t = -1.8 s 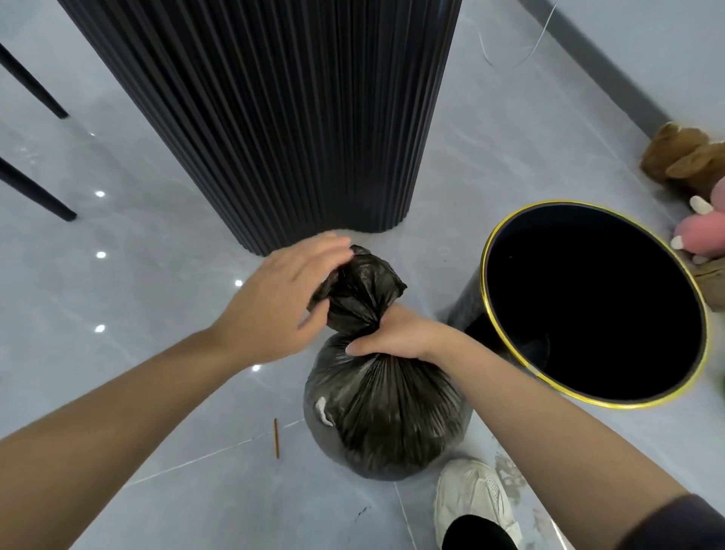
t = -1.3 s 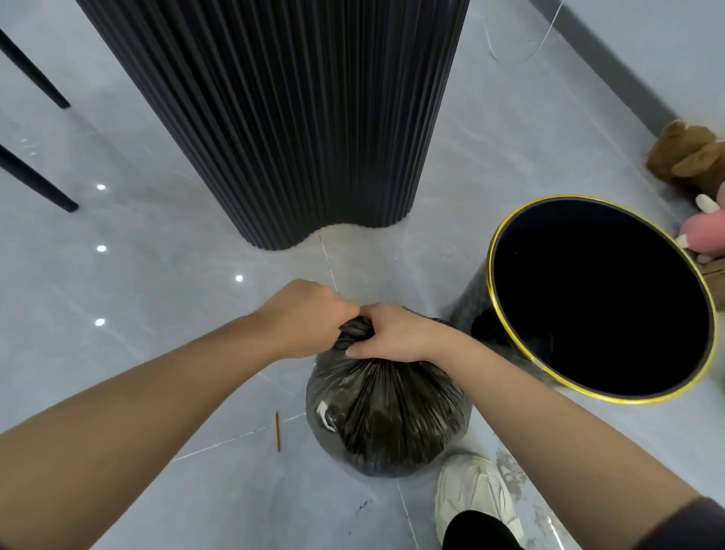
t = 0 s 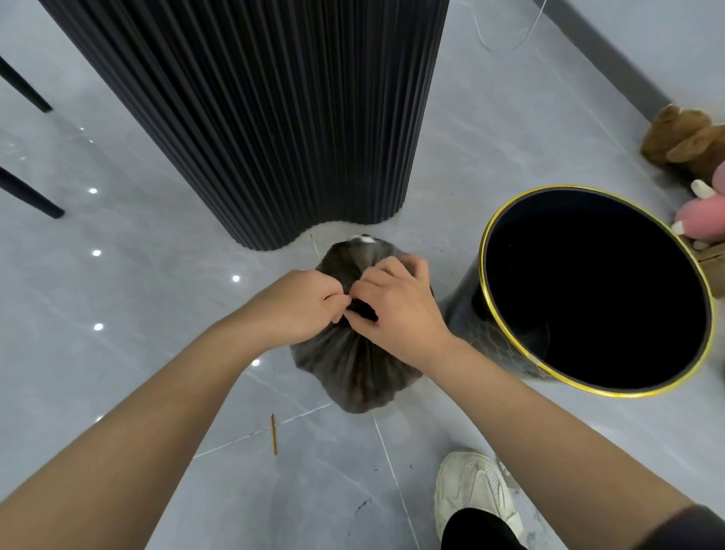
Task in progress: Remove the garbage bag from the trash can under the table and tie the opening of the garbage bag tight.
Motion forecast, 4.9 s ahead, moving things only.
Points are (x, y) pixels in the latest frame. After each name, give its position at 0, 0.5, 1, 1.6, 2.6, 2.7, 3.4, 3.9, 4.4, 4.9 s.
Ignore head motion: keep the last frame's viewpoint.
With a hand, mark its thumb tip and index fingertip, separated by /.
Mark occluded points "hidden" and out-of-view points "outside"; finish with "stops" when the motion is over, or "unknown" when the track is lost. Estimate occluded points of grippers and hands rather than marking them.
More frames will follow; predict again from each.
filled black garbage bag: (358, 332) (360, 357) (357, 356) (362, 358) (353, 373) (353, 372) (345, 364) (354, 366) (359, 357) (351, 363)
left hand: (346, 292)/(334, 317) (336, 293)/(328, 320) (341, 292)/(328, 321) (340, 292)/(326, 321) (337, 298)/(329, 323) (335, 300)/(328, 320) (330, 301)/(324, 322) (333, 301)/(327, 317) (333, 305)/(329, 321) (326, 304)/(315, 328)
right hand: (346, 305)/(356, 303) (345, 313)/(363, 307) (342, 318)/(362, 308) (340, 318)/(362, 304) (346, 318)/(360, 315) (343, 317)/(353, 315) (341, 317)/(359, 319) (346, 312)/(369, 316) (344, 313)/(361, 316) (344, 320)/(362, 320)

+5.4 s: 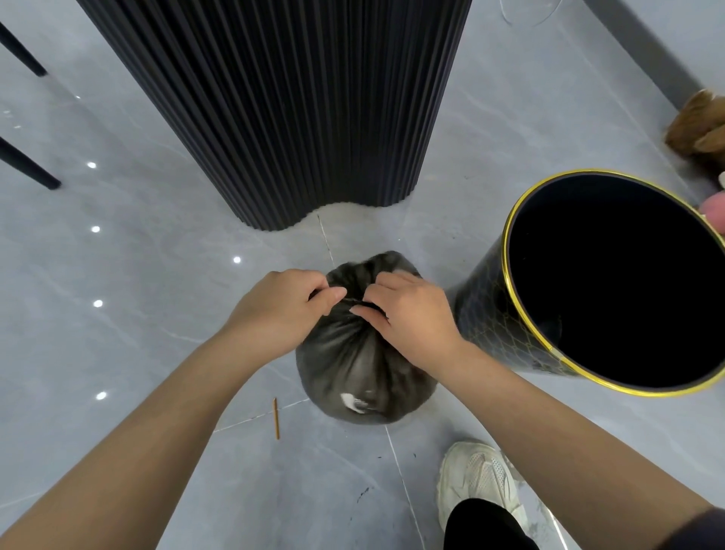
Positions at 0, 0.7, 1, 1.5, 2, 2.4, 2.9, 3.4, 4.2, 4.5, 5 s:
filled black garbage bag: (362, 347) (363, 328) (371, 338) (361, 311) (369, 321) (376, 342) (380, 350) (384, 350) (385, 348) (382, 346) (379, 343)
left hand: (342, 282)/(323, 310) (332, 284)/(321, 311) (329, 290)/(325, 316) (359, 335)/(343, 351) (337, 312)/(339, 329) (367, 272)/(369, 264) (351, 301)/(371, 300) (377, 294)/(376, 299) (379, 288)/(374, 306) (367, 283)/(378, 293) (367, 291)/(374, 307)
right hand: (356, 302)/(373, 305) (354, 300)/(367, 302) (363, 285)/(366, 284) (374, 280)/(373, 283) (389, 293)/(382, 298) (392, 314)/(388, 320) (391, 319)/(380, 319) (400, 312)/(389, 309) (398, 305)/(387, 293) (395, 303)/(384, 297) (392, 302)/(381, 295)

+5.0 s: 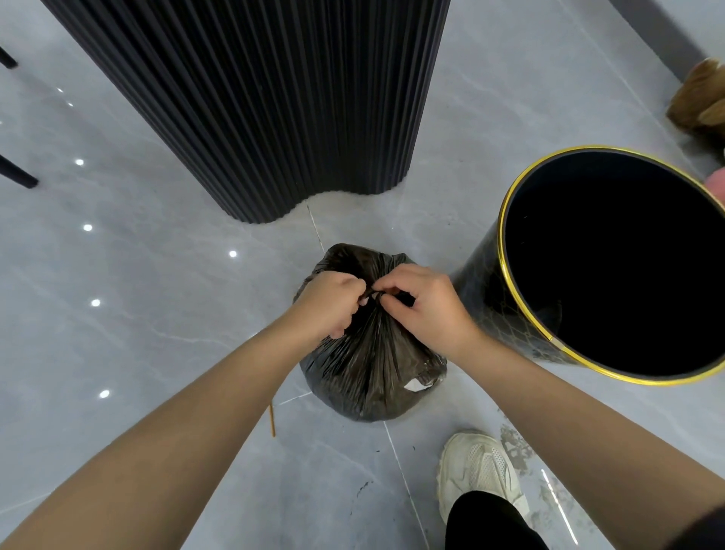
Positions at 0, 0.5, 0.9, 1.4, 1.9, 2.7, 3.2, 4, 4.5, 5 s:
filled black garbage bag: (372, 337) (370, 333) (374, 319) (370, 314) (362, 313) (359, 310) (353, 302) (355, 302) (356, 305) (349, 315)
left hand: (358, 283)/(365, 300) (365, 280)/(365, 303) (366, 279)/(364, 285) (372, 283)/(374, 285) (371, 276)/(374, 278) (374, 273)/(376, 271) (375, 281)/(375, 279) (358, 273)/(360, 273) (352, 310)/(338, 290) (324, 305)/(325, 296)
right hand: (384, 294)/(372, 287) (385, 291)/(376, 280) (389, 280)/(382, 274) (381, 278)/(375, 273) (381, 280)/(376, 283) (381, 277)/(378, 272) (386, 276)/(388, 285) (374, 293)/(382, 285) (386, 295)/(377, 269) (377, 309)/(383, 304)

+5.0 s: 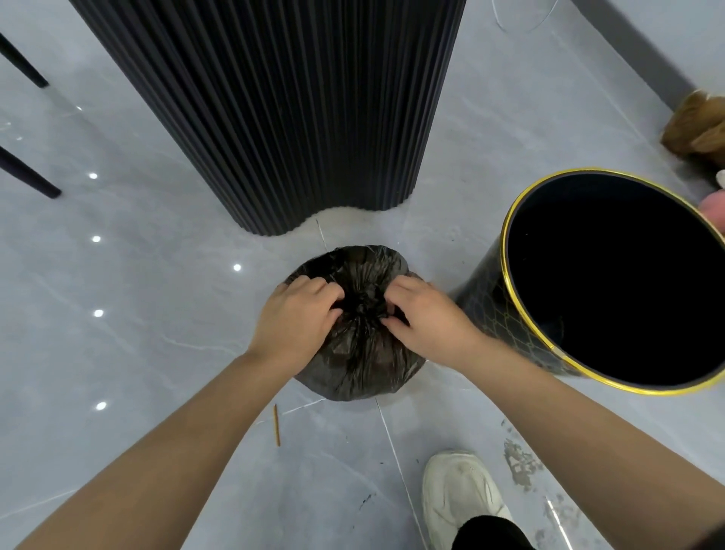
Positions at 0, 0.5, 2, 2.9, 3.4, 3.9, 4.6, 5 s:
filled black garbage bag: (358, 324) (353, 324) hidden hidden hidden outside outside outside
left hand: (334, 314)/(334, 306) (321, 303)/(321, 304) unknown
right hand: (384, 319)/(391, 314) (383, 303)/(385, 304) unknown

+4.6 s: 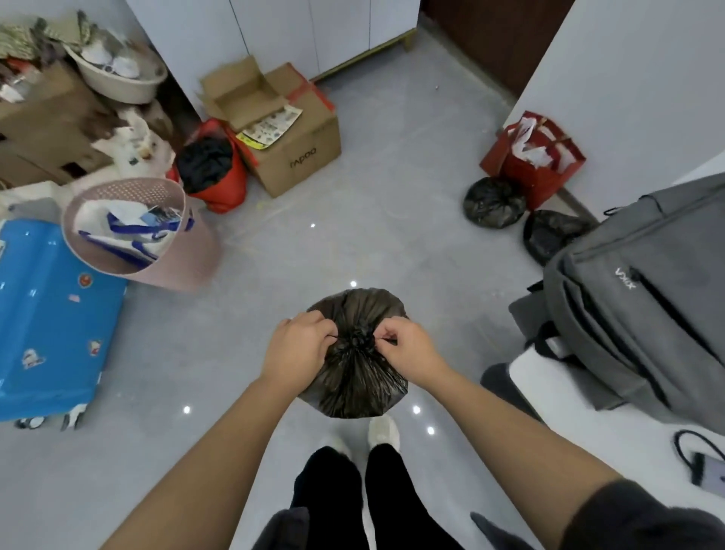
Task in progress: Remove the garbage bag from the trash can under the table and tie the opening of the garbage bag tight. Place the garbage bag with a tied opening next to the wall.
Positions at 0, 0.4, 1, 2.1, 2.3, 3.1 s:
filled black garbage bag: (355, 354) (370, 225) (480, 139) (576, 200) (579, 199) (574, 210)
left hand: (326, 340)/(330, 341) (354, 208)/(355, 211) (476, 119)/(475, 126) (574, 185)/(571, 188) (579, 188)/(575, 191) (543, 209)/(555, 204)
right hand: (378, 343)/(373, 345) (393, 223)/(391, 221) (502, 144)/(500, 142) (592, 200)/(587, 199) (595, 201)/(591, 200) (558, 210)/(574, 203)

